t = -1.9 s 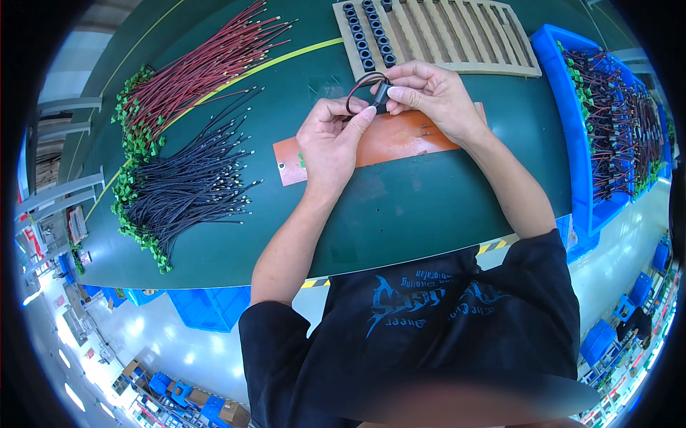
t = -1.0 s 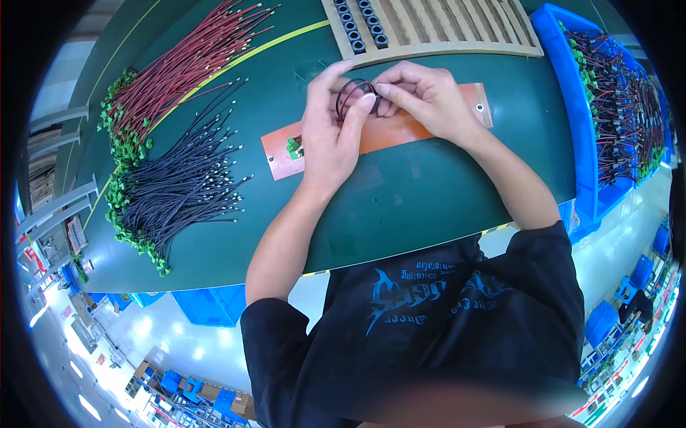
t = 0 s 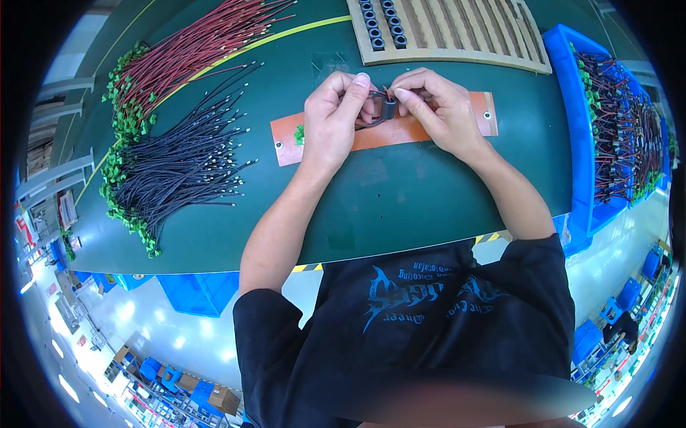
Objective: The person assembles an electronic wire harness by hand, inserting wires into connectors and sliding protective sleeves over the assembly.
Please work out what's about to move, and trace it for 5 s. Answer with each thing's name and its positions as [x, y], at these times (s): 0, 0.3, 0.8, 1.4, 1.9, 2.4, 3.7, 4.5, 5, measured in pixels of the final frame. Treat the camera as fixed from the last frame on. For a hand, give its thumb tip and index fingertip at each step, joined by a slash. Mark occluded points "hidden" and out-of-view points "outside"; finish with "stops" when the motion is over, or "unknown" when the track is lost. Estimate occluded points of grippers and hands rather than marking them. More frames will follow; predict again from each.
red and black wire harness with black ferrite sleeve: [386, 108] [385, 109] [385, 104] [385, 111] [382, 112] [380, 109] [377, 115] [378, 122] [386, 125]
left hand: [363, 76]/[369, 95] [373, 78]/[373, 95] [375, 79]/[369, 87] [392, 118]/[392, 93] [395, 115]/[394, 102] [407, 104]/[408, 97] [411, 108]/[410, 109] [389, 130]/[386, 116] [396, 134]/[390, 121]
right hand: [400, 96]/[398, 90] [394, 95]/[391, 91] [405, 88]/[405, 85] [428, 87]/[427, 83] [411, 105]/[420, 100] [425, 101]/[418, 97] [425, 98]/[414, 96] [439, 119]/[437, 109] [460, 118]/[458, 110]

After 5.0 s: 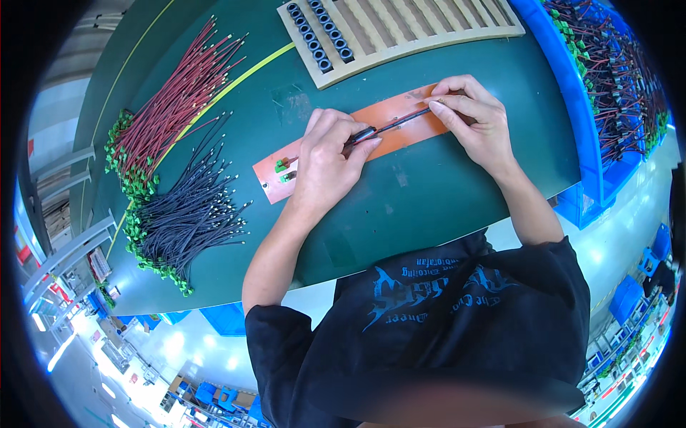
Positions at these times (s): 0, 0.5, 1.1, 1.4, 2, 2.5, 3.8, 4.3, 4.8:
red and black wire harness with black ferrite sleeve: [361, 136] [366, 136] [367, 136] [373, 135] [381, 131] [379, 133] [385, 134] stops
left hand: [374, 142]/[364, 131] [377, 141]/[367, 130] [378, 141]/[370, 130] [384, 139]/[377, 127] [391, 137]/[383, 121] [425, 117]/[421, 110] [431, 120]/[426, 107] [374, 132]/[371, 119] [371, 146]/[385, 117]
right hand: [435, 108]/[432, 101] [437, 109]/[437, 102] [438, 108]/[442, 107] [443, 106]/[447, 106] [446, 99]/[445, 94] [447, 101]/[453, 107] [438, 101]/[447, 102] [435, 94]/[449, 98] [434, 94]/[450, 101]

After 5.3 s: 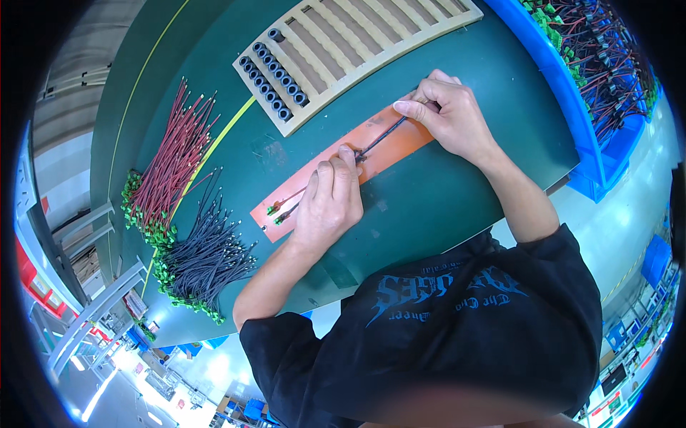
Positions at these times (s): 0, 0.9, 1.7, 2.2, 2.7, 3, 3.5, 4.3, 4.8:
red and black wire harness with black ferrite sleeve: [357, 156] [347, 163] [362, 151] [369, 145] [366, 144] [366, 148] [358, 155] [338, 167] [349, 162]
left hand: [343, 168]/[341, 146] [400, 130]/[393, 137] [395, 128]/[392, 135] [389, 124]/[393, 134] [395, 121]/[394, 120] [393, 120]/[396, 121] [369, 119]/[377, 122] [330, 170]/[339, 154] [345, 172]/[346, 163]
right hand: [395, 109]/[421, 112] [400, 112]/[413, 113] [435, 85]/[412, 96] [406, 108]/[398, 117] [407, 105]/[408, 115] [409, 100]/[409, 113] [417, 101]/[401, 110] [408, 101]/[390, 108] [405, 108]/[392, 115]

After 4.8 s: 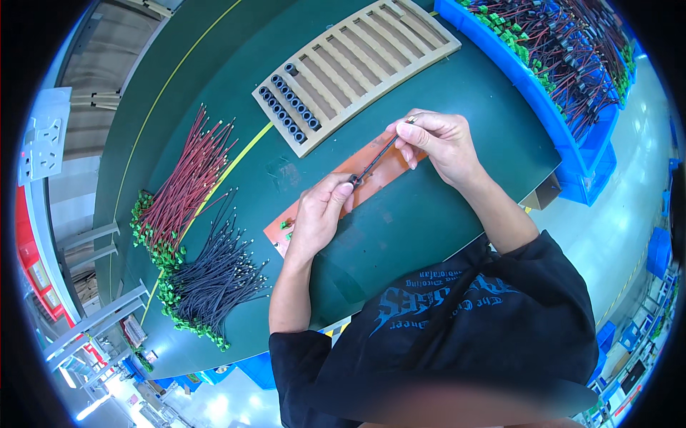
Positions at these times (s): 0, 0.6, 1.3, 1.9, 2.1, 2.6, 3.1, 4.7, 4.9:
red and black wire harness with black ferrite sleeve: [355, 180] [356, 168] [356, 169] [351, 173] [352, 174] [358, 193] [365, 202] [360, 170] [363, 169]
left hand: [351, 192]/[352, 184] [289, 187]/[293, 176] [363, 184]/[353, 162] [354, 178]/[356, 160] [354, 182]/[358, 159] [376, 202]/[374, 183] [378, 215]/[369, 196] [364, 184]/[355, 163] [300, 208]/[294, 193]
right hand: [401, 127]/[390, 135] [413, 111]/[404, 116] [415, 115]/[405, 121] [419, 125]/[394, 109] [407, 136]/[379, 129] [376, 153]/[380, 183] [393, 141]/[423, 161] [404, 137]/[399, 130] [404, 136]/[400, 131]

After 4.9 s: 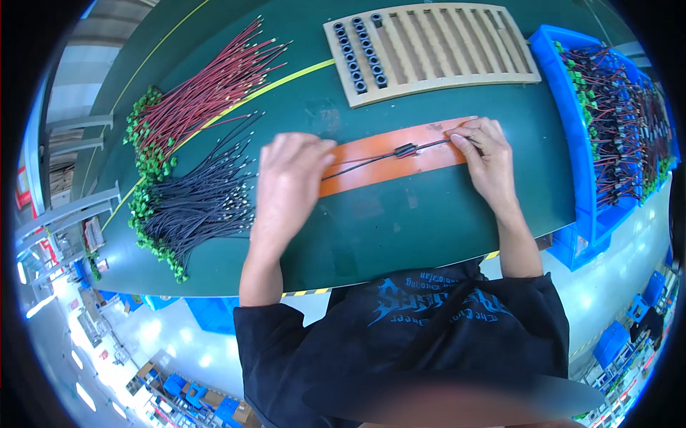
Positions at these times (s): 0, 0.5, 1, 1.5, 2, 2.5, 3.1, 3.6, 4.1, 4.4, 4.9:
red and black wire harness with black ferrite sleeve: [404, 151] [405, 150] [401, 151] [402, 155] [392, 153] [395, 153] [403, 169] [411, 165] [613, 109] hidden hidden
left hand: [329, 164]/[330, 146] [313, 189]/[304, 166] [363, 165]/[360, 156] [407, 166]/[403, 146] [402, 159]/[395, 146] [405, 162]/[400, 146] [405, 185]/[411, 164] [388, 186]/[372, 137] [399, 191]/[405, 174] [411, 195]/[414, 183] [214, 135]/[216, 123]
right hand: [456, 138]/[455, 132] [460, 137]/[458, 130] [456, 139]/[455, 132] [454, 141]/[453, 134] [456, 140]/[446, 125] [478, 125]/[446, 128] [474, 128]/[445, 140] [445, 144]/[419, 150] [645, 117]/[636, 119] [504, 21]/[502, 10] [394, 11]/[392, 1]

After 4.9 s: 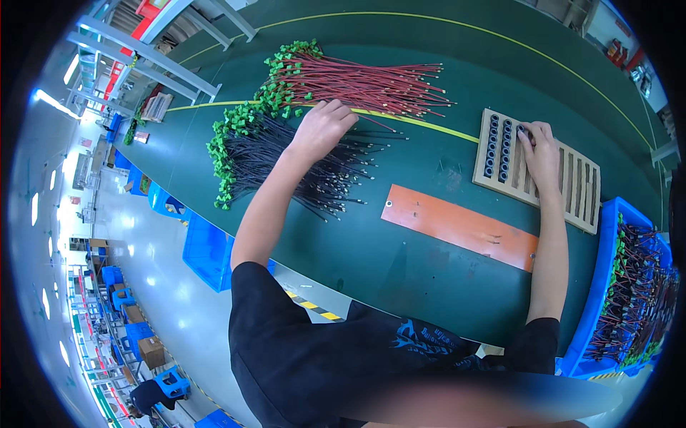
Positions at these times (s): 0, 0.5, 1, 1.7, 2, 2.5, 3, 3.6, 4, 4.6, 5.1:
red and black wire pair with green connectors: hidden [359, 70] [299, 169] [200, 116] [170, 114] [409, 201] [426, 218] [423, 221] [428, 221] [435, 223] [442, 228]
black cylindrical ferrite sleeve: [523, 132] [523, 132] [523, 132] [536, 127] [532, 128] [524, 218] [523, 237] [517, 235] [532, 235] [517, 233] [521, 236]
left hand: [345, 129]/[354, 121] [323, 74]/[330, 70] [307, 173]/[308, 166] [194, 101]/[200, 99] [141, 89]/[143, 83] [477, 191]/[473, 193] [488, 221]/[476, 238] [493, 225]/[486, 230] [493, 230]/[487, 234] [492, 233]/[499, 215] [492, 235]/[502, 211]
right hand: [521, 133]/[524, 125] [519, 135]/[522, 128] [522, 132]/[524, 125] [531, 124]/[536, 120] [530, 126]/[534, 121] [503, 214]/[516, 180] [501, 238]/[522, 208] [502, 235]/[523, 208] [529, 232]/[524, 217] [507, 233]/[518, 206] [505, 238]/[537, 206]

